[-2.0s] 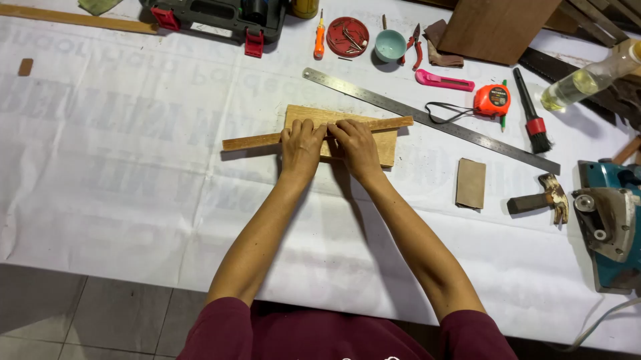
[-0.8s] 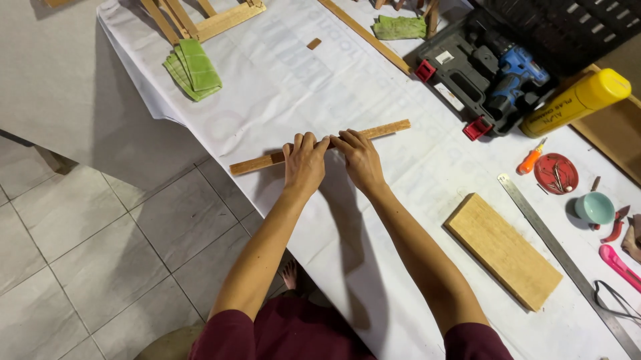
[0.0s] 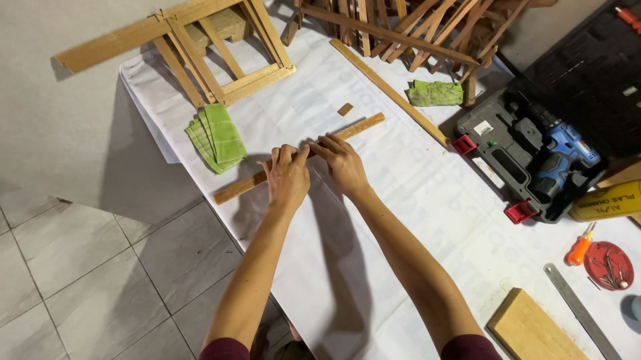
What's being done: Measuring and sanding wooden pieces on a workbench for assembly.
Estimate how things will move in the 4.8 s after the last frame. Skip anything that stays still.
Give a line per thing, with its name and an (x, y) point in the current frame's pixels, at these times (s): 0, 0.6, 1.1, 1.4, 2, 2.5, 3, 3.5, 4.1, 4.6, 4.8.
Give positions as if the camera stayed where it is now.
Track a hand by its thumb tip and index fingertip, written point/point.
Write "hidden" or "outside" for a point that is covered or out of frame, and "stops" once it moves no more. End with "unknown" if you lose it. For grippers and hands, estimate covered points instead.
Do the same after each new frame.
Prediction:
long wooden strip: (299, 158) (276, 142) (276, 149) (262, 153) (262, 153) (262, 153) hidden hidden hidden hidden hidden
left hand: (303, 167)/(307, 148) (277, 146)/(279, 127) (282, 157)/(284, 135) (291, 175)/(294, 158) (383, 235)/(391, 220) (478, 287)/(493, 274) (554, 351)/(572, 340) outside outside outside outside
right hand: (331, 157)/(313, 143) (294, 134)/(283, 120) (304, 150)/(290, 132) (314, 180)/(306, 162) (399, 252)/(399, 228) (482, 302)/(492, 279) outside/(578, 346) outside outside outside outside

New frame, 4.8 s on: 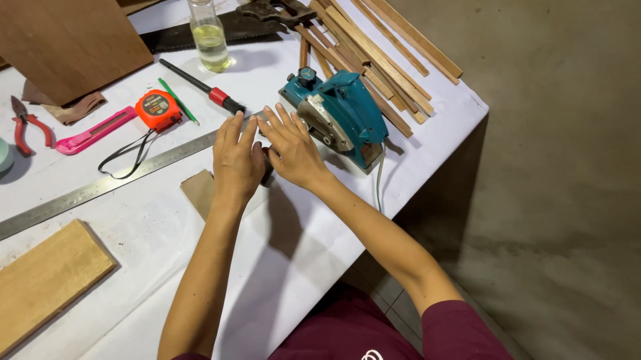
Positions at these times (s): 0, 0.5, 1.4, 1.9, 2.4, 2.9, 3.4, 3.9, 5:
short wide wooden slat: hidden hidden (359, 5) (359, 5) (356, 11) (352, 17) (346, 27) (346, 26) (340, 39)
dark brown wooden strip: hidden hidden (406, 19) (406, 19) (406, 19) (406, 19) (399, 31) (386, 34) (377, 53)
left hand: (255, 146)/(254, 118) (326, 104)/(332, 76) (363, 62)/(380, 58) (349, 90)/(364, 83) (358, 72)/(375, 60) (361, 78)/(375, 60) (356, 67)/(368, 60) (355, 45)/(366, 40) (343, 70)/(344, 67)
right hand: (270, 151)/(259, 120) (338, 110)/(335, 77) (395, 73)/(387, 57) (378, 102)/(370, 92) (397, 92)/(390, 71) (412, 84)/(397, 72) (373, 98)/(387, 75) (382, 94)/(385, 90) (386, 80)/(383, 77)

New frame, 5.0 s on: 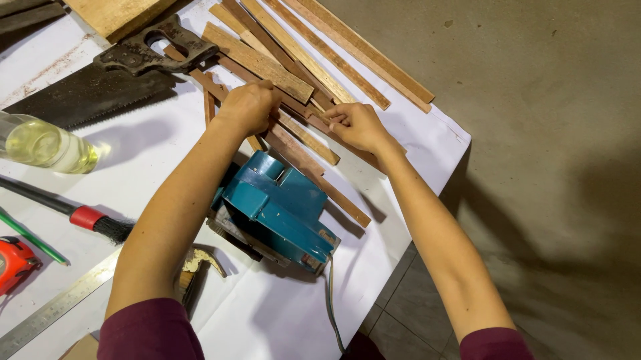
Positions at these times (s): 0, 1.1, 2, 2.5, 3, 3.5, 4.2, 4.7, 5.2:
short thin wooden strip: (306, 138) (301, 120) (280, 112) (244, 137) (181, 188) (113, 283) outside outside outside
dark brown wooden strip: (306, 113) (325, 130) (325, 130) (325, 130) (325, 130) (325, 130) (325, 130) (325, 130) hidden
left hand: (272, 117)/(273, 113) (275, 93)/(277, 95) (251, 119)/(257, 103) (208, 156)/(213, 141) (141, 228)/(140, 208) (51, 344)/(54, 321) outside outside outside
right hand: (331, 125)/(326, 119) (314, 142)/(318, 135) (311, 122)/(306, 104) (284, 140)/(266, 126) (231, 180)/(206, 170) (156, 282)/(125, 277) outside outside outside

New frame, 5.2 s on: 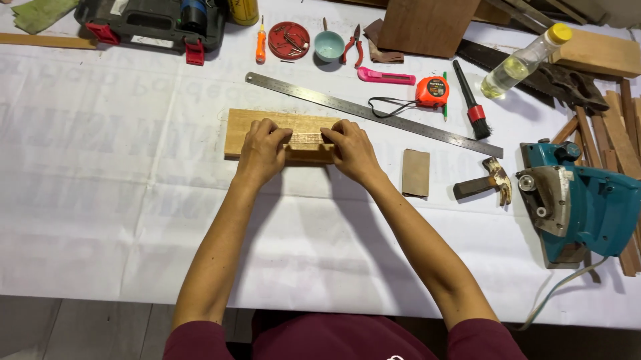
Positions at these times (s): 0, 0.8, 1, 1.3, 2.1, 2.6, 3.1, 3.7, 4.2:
short thin wooden strip: (306, 138) (290, 139) (274, 145) (274, 145) (274, 145) (287, 125) stops
folded sandpaper: (416, 173) (416, 173) (416, 173) (403, 163) (369, 136) (274, 111) (267, 114) (260, 114) (242, 110)
left hand: (282, 147)/(289, 134) (272, 139)/(277, 127) (305, 142)/(314, 128) (375, 159)/(390, 149) (371, 151)/(367, 131) (283, 132)/(277, 111) (272, 133)/(270, 125) (268, 136)/(267, 125) (252, 129)/(247, 120)
right hand: (336, 151)/(324, 133) (312, 149)/(305, 125) (334, 151)/(329, 128) (395, 165)/(403, 143) (376, 141)/(379, 125) (295, 119)/(292, 106) (283, 135)/(278, 117) (287, 129)/(274, 114) (282, 128)/(273, 116)

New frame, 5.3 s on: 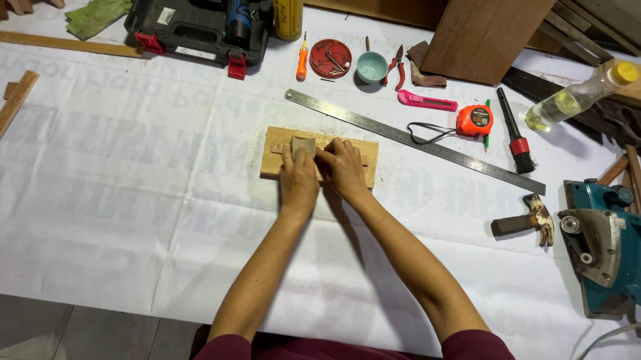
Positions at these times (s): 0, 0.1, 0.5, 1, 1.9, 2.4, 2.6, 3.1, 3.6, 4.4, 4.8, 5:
folded sandpaper: (302, 148) (298, 145) (286, 139) (305, 142) (279, 144) (306, 145) (287, 143) (317, 144) (310, 143) (303, 143) (315, 145) (335, 147)
left hand: (306, 167)/(305, 156) (301, 164)/(300, 154) (295, 156)/(292, 149) (301, 162)/(307, 144) (285, 162)/(284, 154) (310, 164)/(311, 154) (291, 160)/(292, 153) (323, 162)/(323, 161) (316, 159)/(314, 151) (309, 160)/(310, 153) (323, 166)/(321, 156) (345, 165)/(342, 156)
right hand: (318, 163)/(314, 150) (319, 161)/(317, 151) (321, 160)/(318, 147) (322, 154)/(321, 144) (324, 161)/(321, 151) (326, 162)/(317, 152) (332, 161)/(325, 152) (334, 165)/(328, 155) (346, 164)/(340, 156) (348, 167)/(343, 155) (348, 165)/(345, 156) (352, 168)/(348, 156)

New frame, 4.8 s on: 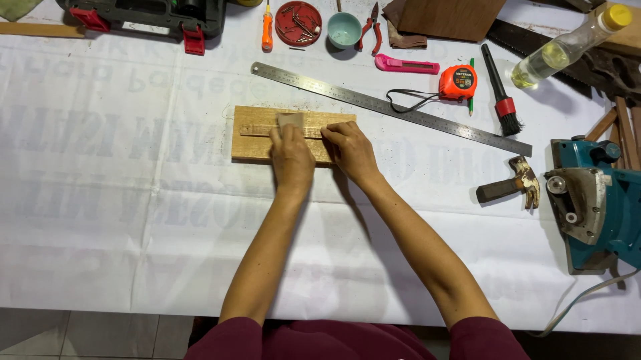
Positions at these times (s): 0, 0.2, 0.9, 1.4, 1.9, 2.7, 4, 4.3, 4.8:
short thin wooden strip: (293, 132) (293, 131) (293, 135) (296, 139) (299, 139) (300, 139) (300, 145) stops
folded sandpaper: (290, 123) (313, 124) (334, 126) (325, 132) (322, 132) (317, 132) (322, 135) (341, 132) (321, 134)
left hand: (301, 145)/(298, 135) (324, 143)/(320, 133) (280, 142)/(287, 131) (285, 146)/(288, 135) (291, 141)/(293, 137) (290, 143)/(294, 139) (297, 139)/(301, 142) stops
right hand: (328, 143)/(324, 133) (332, 146)/(327, 133) (311, 155)/(319, 129) (313, 156)/(318, 133) (309, 157)/(316, 137) (302, 158)/(309, 138) (329, 159)/(318, 133) (339, 153)/(333, 130) (323, 157)/(315, 134)

